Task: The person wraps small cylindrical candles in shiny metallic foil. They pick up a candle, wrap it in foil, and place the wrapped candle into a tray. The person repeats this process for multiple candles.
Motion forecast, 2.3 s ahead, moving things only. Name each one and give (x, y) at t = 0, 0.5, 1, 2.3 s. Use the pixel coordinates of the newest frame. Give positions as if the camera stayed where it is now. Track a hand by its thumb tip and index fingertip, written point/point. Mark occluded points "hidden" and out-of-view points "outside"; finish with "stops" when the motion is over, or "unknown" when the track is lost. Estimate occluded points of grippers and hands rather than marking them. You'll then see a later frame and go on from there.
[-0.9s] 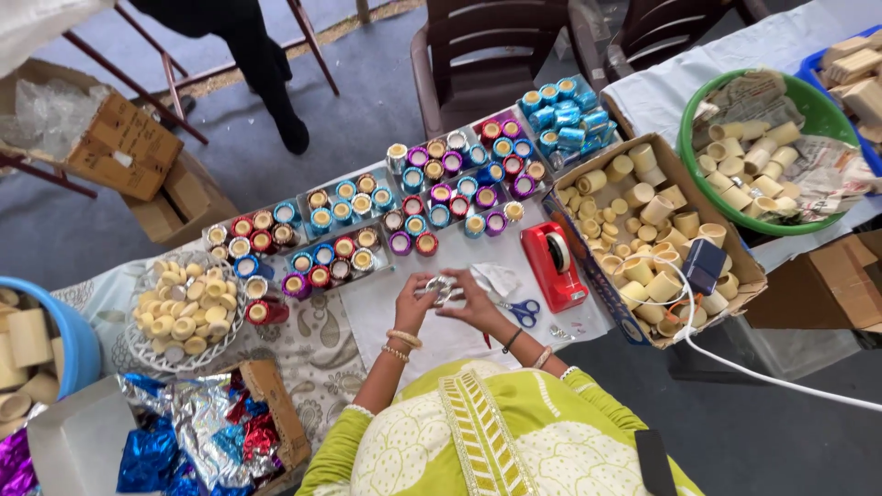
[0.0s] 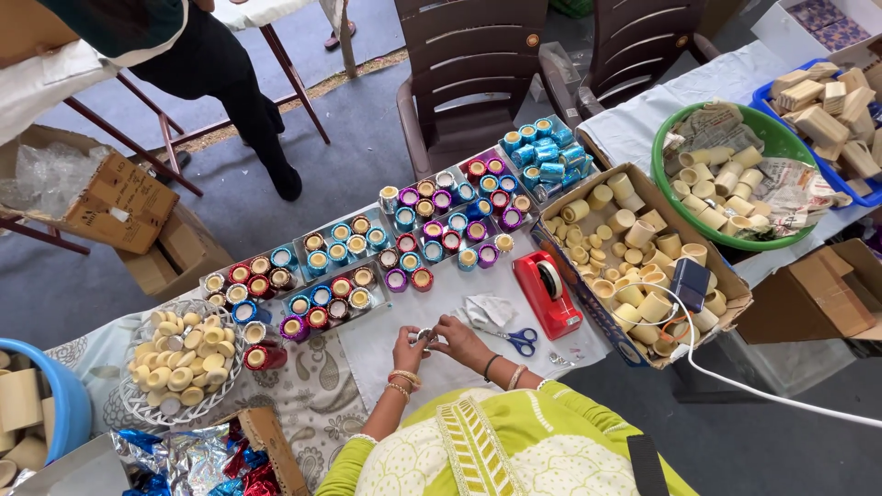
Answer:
right hand: (430, 347)/(432, 337) (436, 325)/(435, 327) (430, 328)/(432, 324) (581, 339)/(585, 340)

